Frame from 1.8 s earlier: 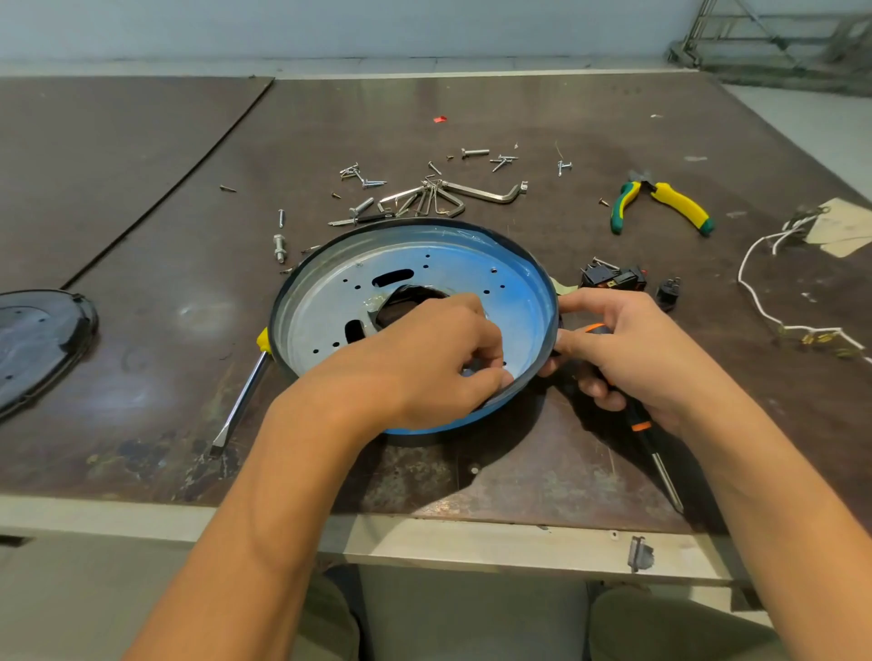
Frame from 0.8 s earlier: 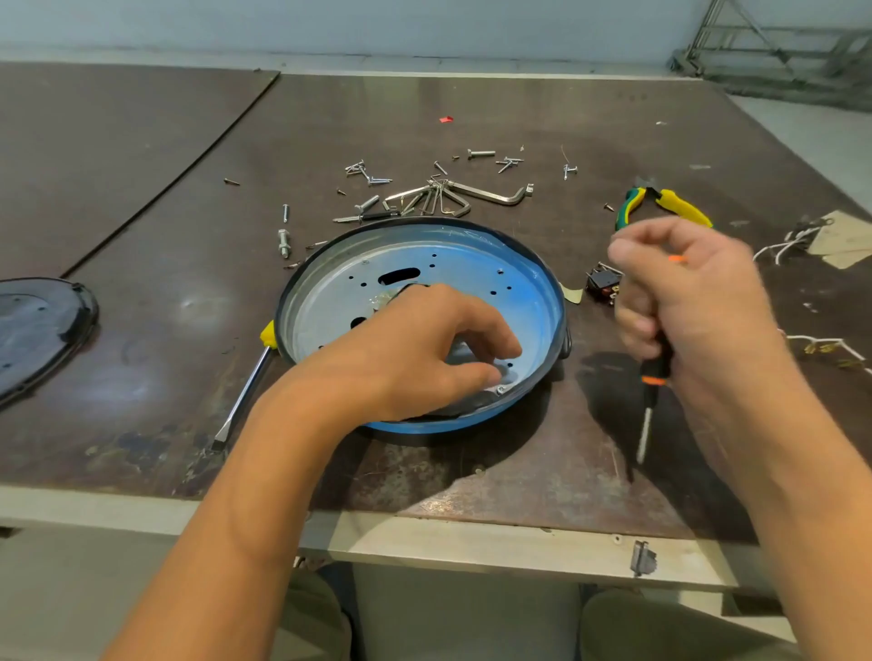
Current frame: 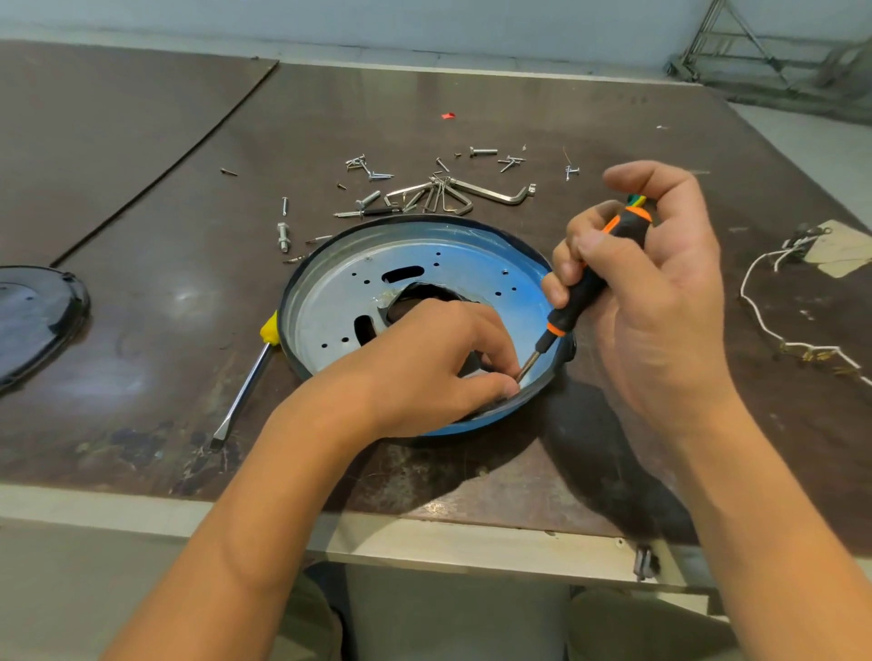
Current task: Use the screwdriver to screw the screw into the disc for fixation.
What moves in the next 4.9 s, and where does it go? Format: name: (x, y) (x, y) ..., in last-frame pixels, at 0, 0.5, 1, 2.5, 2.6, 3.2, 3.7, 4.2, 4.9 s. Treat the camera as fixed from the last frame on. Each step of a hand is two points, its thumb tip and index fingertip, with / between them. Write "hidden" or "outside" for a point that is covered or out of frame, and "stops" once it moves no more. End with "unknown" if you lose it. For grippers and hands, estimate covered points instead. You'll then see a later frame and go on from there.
black and orange screwdriver: (580, 296) (561, 295) (553, 304) (547, 303) (546, 302) (532, 294) (547, 303) (544, 302) (539, 303)
left hand: (521, 381)/(519, 385) (508, 381)/(516, 388) (489, 373)/(523, 381) (478, 355)/(524, 368) (480, 354)/(523, 370) (474, 360)/(517, 375) (473, 365)/(520, 374) (492, 371)/(527, 369) (542, 357)/(534, 349)
right hand: (580, 232)/(602, 186) (530, 236)/(554, 215) (548, 219)/(558, 220) (525, 225)/(547, 219) (538, 210)/(555, 218) (563, 200)/(514, 202) (527, 243)/(550, 216) (522, 218)/(552, 212) (503, 245)/(525, 225)

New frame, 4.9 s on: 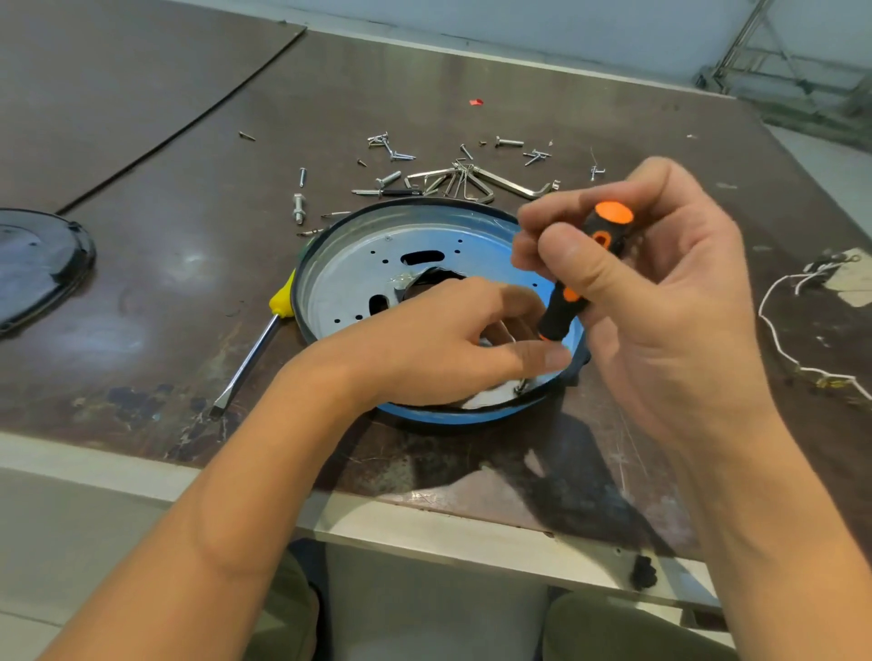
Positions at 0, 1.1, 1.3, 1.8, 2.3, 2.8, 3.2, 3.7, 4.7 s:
round blue metal disc with black rim: (439, 309) (439, 309) (439, 309) (419, 309) (415, 309) (415, 308) (408, 308) (412, 310) (421, 310)
black and orange screwdriver: (570, 300) (562, 293) (555, 290) (573, 306) (574, 313) (570, 310) (566, 312) (546, 312) (580, 318)
left hand: (564, 356)/(553, 348) (558, 342)/(547, 352) (542, 346)/(543, 351) (473, 371)/(522, 374) (457, 364)/(524, 374) (458, 365)/(526, 373) (464, 365)/(522, 378) (459, 364)/(519, 374) (467, 367)/(520, 379)
right hand: (544, 234)/(570, 215) (600, 242)/(551, 196) (543, 240)/(568, 237) (574, 304)/(600, 269) (547, 270)/(636, 273) (545, 270)/(620, 271) (581, 289)/(593, 263) (537, 289)/(568, 263) (551, 251)/(673, 265)

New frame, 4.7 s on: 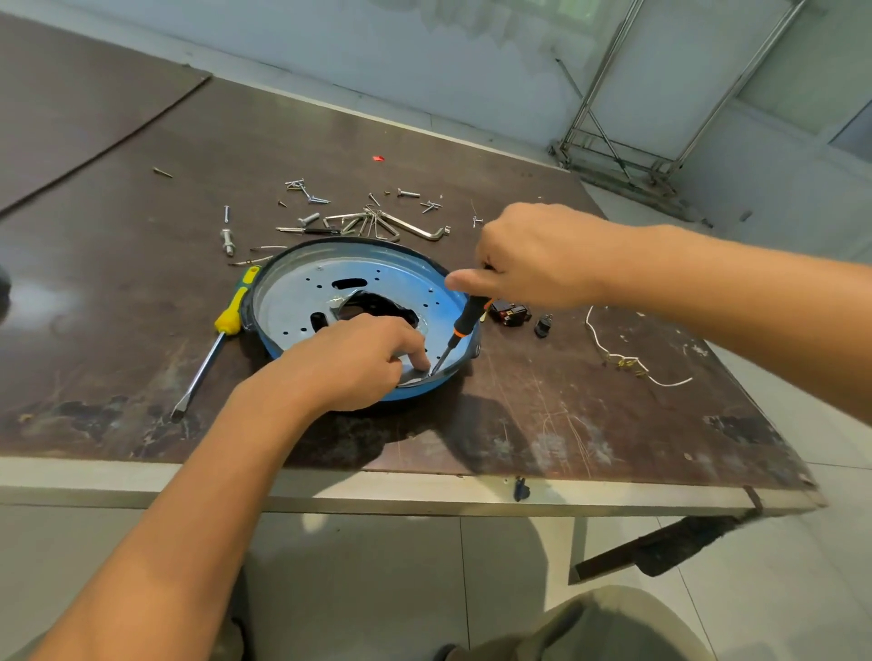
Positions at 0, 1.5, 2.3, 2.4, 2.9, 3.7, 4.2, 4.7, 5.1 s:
black and orange screwdriver: (467, 318) (446, 310) (467, 316) (467, 318) (463, 315) (456, 314) (461, 317) (452, 316) (444, 313)
right hand: (447, 276)/(516, 284) (453, 309)/(447, 284) (446, 279)/(503, 289) (450, 289)/(498, 287) (456, 304)/(473, 275) (445, 297)/(480, 288) (471, 314)/(472, 297) (456, 306)/(445, 276) (417, 288)/(458, 262)

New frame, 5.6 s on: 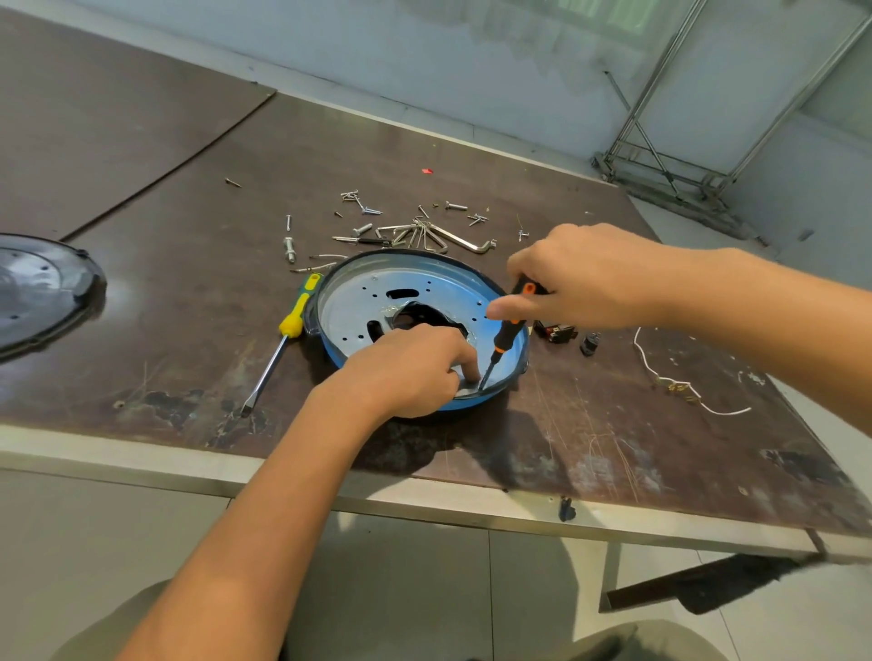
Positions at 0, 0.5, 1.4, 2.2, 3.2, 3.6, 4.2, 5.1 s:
round blue metal disc with black rim: (417, 330) (418, 329) (418, 327) (419, 329) (403, 331) (395, 331) (385, 339) (513, 273)
black and orange screwdriver: (508, 331) (515, 334) (513, 327) (518, 338) (622, 311) (587, 370) (526, 311) (583, 317)
left hand: (450, 372)/(482, 381) (448, 373)/(479, 381) (448, 372)/(481, 378) (449, 372)/(482, 378) (395, 420)/(448, 397) (516, 374)/(473, 333) (508, 370)/(472, 333) (520, 267)/(532, 264)
right hand: (487, 310)/(534, 293) (499, 309)/(546, 305) (512, 332)/(509, 294) (501, 318)/(562, 309) (651, 273)/(635, 290) (563, 329)/(570, 331) (513, 312)/(512, 312) (547, 289)/(552, 293)

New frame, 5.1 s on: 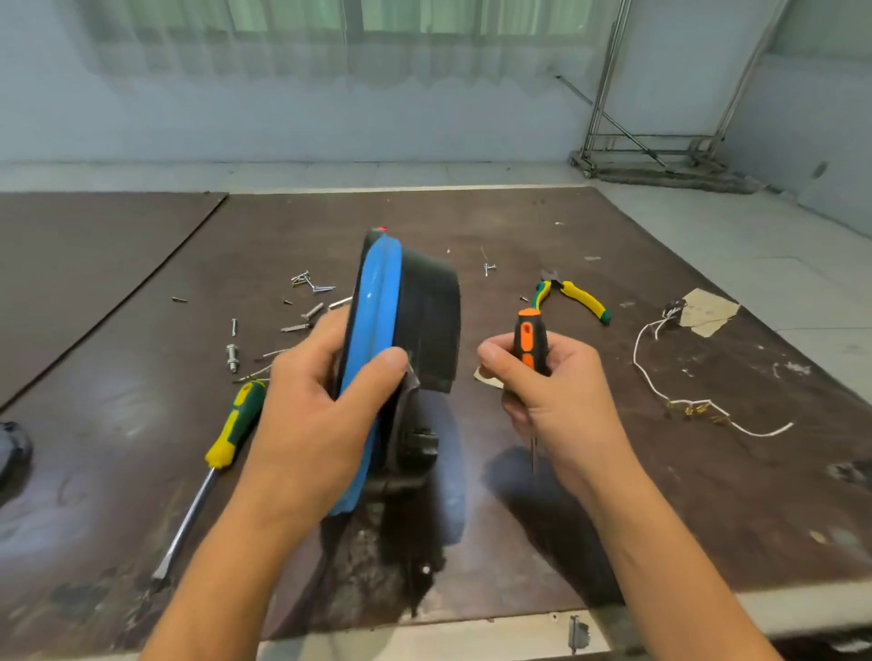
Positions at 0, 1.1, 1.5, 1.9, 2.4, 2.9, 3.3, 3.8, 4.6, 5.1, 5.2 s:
round blue metal disc with black rim: (398, 365) (417, 341) (417, 335) (366, 374) (350, 411) (352, 413) (351, 413) (351, 414) (353, 413) stops
black and orange screwdriver: (531, 375) (546, 357) (529, 369) (537, 422) (515, 471) (562, 352) (521, 333) (495, 366) (489, 396) (507, 385) (508, 384)
left hand: (409, 354)/(417, 350) (409, 384)/(426, 364) (416, 380)/(426, 315) (449, 422)/(458, 384) (459, 457)/(461, 402) (458, 464)/(460, 415) (462, 466)/(449, 415) (458, 466)/(444, 398) (460, 471)/(456, 418) (444, 428)/(468, 401) (459, 419)/(476, 406)
right hand: (481, 350)/(486, 355) (490, 323)/(488, 318) (487, 336)/(475, 337) (487, 385)/(471, 390) (463, 442)/(475, 444) (542, 357)/(550, 365) (526, 343)/(527, 330) (466, 384)/(452, 377) (449, 408)/(458, 406) (463, 379)/(477, 381) (464, 379)/(489, 388)

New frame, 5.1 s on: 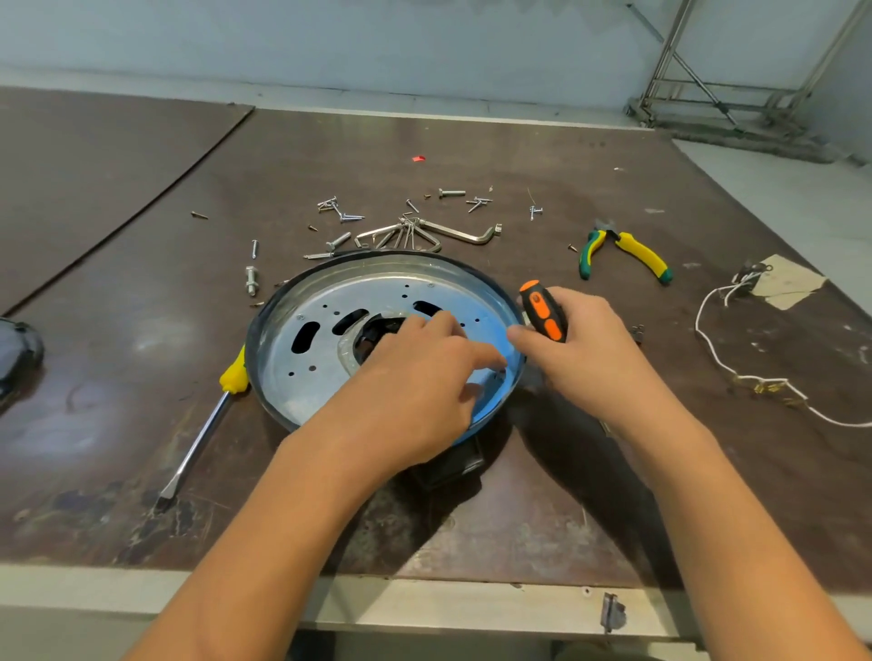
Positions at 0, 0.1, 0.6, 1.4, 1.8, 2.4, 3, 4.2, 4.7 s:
left hand: (482, 378)/(510, 352) (499, 371)/(520, 358) (517, 352)/(504, 348) (502, 355)/(499, 367) (506, 364)/(505, 373) (514, 358)/(504, 370) (490, 371)/(508, 370) (511, 356)/(501, 374) (494, 354)/(504, 363)

